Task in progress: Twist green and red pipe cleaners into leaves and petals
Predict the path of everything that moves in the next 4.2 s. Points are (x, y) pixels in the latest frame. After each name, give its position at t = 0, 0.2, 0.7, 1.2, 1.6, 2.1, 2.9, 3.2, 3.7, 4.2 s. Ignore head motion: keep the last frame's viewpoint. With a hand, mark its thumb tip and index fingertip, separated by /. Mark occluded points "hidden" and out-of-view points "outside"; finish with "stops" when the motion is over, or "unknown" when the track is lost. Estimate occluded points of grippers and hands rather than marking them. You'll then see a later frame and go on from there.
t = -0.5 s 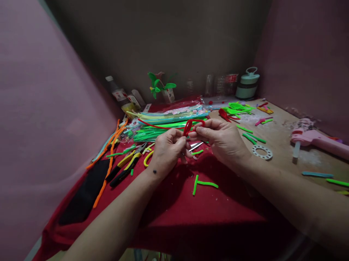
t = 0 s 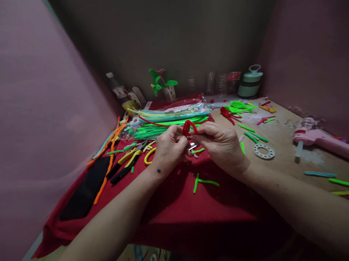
red pipe cleaner petal: (188, 128) (191, 129) (189, 127) (198, 128) (202, 135) (202, 133) (198, 134) (201, 137) (198, 136) (201, 132)
left hand: (188, 140)/(188, 136) (194, 140)/(192, 136) (191, 138)/(189, 134) (200, 140)/(197, 137) (196, 138)/(195, 141) (198, 139)/(197, 136) (201, 145)/(194, 149) (202, 147)/(196, 151) (200, 146)/(193, 151) (194, 141)/(201, 132)
right hand: (193, 137)/(192, 140) (193, 136)/(192, 137) (194, 130)/(194, 135) (195, 133)/(194, 130) (199, 122)/(199, 128) (199, 121)/(200, 128) (198, 123)/(201, 132) (197, 126)/(204, 133) (197, 125)/(204, 132) (200, 123)/(205, 131)

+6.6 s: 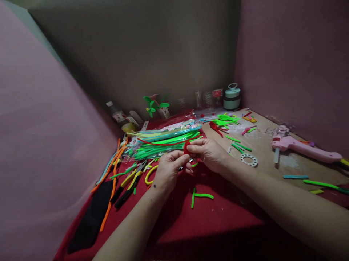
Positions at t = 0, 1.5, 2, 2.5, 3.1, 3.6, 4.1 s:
left hand: (191, 155)/(190, 159) (190, 156)/(191, 148) (192, 155)/(190, 157) (191, 155)/(188, 157) (191, 155)/(189, 158) stops
right hand: (187, 148)/(189, 151) (190, 143)/(192, 144) (190, 143)/(194, 146) (188, 147)/(191, 149) (190, 141)/(192, 148) (189, 145)/(189, 145) (186, 149)/(189, 152)

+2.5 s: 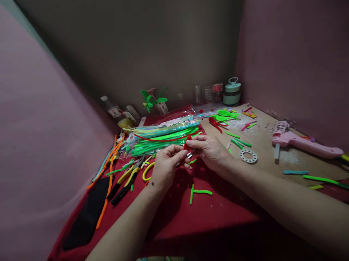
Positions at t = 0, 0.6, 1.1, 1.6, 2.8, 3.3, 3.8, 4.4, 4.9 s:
left hand: (189, 151)/(187, 153) (190, 151)/(187, 154) (188, 150)/(186, 153) (190, 151)/(187, 156) (181, 151)/(182, 154) (194, 151)/(193, 155) (188, 149)/(182, 145) (186, 148)/(183, 149) (189, 148)/(184, 150)
right hand: (186, 142)/(190, 145) (188, 136)/(191, 144) (187, 140)/(188, 141) (184, 145)/(187, 148) (184, 148)/(192, 153) (187, 141)/(192, 148) (185, 145)/(188, 151) (185, 145)/(188, 147) (185, 146)/(188, 150)

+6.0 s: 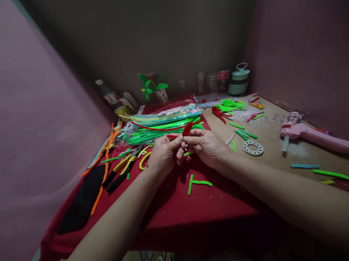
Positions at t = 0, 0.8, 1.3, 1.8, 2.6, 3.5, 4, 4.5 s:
red pipe cleaner petal: (187, 130) (186, 131) (186, 134) (186, 134) (190, 131) (193, 128) (195, 128) (197, 124)
left hand: (187, 136)/(185, 144) (188, 137)/(184, 145) (188, 140)/(183, 146) (187, 140)/(184, 143) (186, 137)/(182, 138) (193, 140)/(190, 147) (195, 144)/(190, 146) (185, 137)/(182, 141)
right hand: (183, 138)/(187, 138) (189, 127)/(190, 132) (187, 129)/(192, 134) (186, 129)/(187, 135) (183, 137)/(188, 140) (186, 135)/(190, 138) (190, 136)/(188, 139) (192, 130)/(198, 133)

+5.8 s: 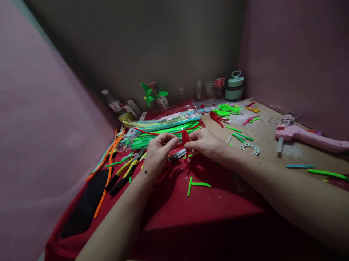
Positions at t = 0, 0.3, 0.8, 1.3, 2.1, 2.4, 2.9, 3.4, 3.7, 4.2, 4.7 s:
red pipe cleaner petal: (185, 138) (178, 138) (179, 141) (179, 141) (184, 149) (183, 149) (181, 144) stops
left hand: (181, 140)/(179, 142) (183, 140)/(180, 142) (184, 144)/(183, 142) (185, 144)/(183, 146) (183, 142)/(183, 147) (183, 142)/(183, 146) (183, 141)/(180, 147) (184, 145)/(183, 148) (183, 147)/(182, 149) stops

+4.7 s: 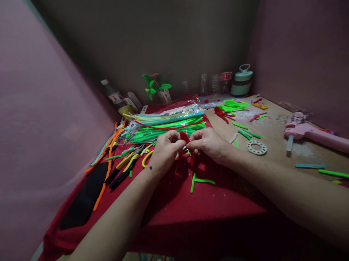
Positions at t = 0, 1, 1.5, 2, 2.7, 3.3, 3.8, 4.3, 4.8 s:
red pipe cleaner petal: (185, 138) (184, 137) (187, 135) (189, 130) (188, 130) (191, 134) (190, 132) (191, 135) (194, 134)
left hand: (186, 145)/(183, 144) (186, 136)/(184, 140) (190, 145)/(187, 144) (178, 128)/(179, 131) (190, 137)/(189, 133) (192, 140)/(190, 141) (192, 139)/(188, 141) (193, 141)/(187, 146) (196, 140)/(190, 143)
right hand: (189, 148)/(193, 150) (191, 146)/(190, 146) (188, 142)/(194, 145) (188, 136)/(194, 140) (193, 131)/(194, 134) (191, 128)/(193, 130) (193, 128)/(195, 132) (191, 127)/(195, 129) (194, 125)/(197, 131)

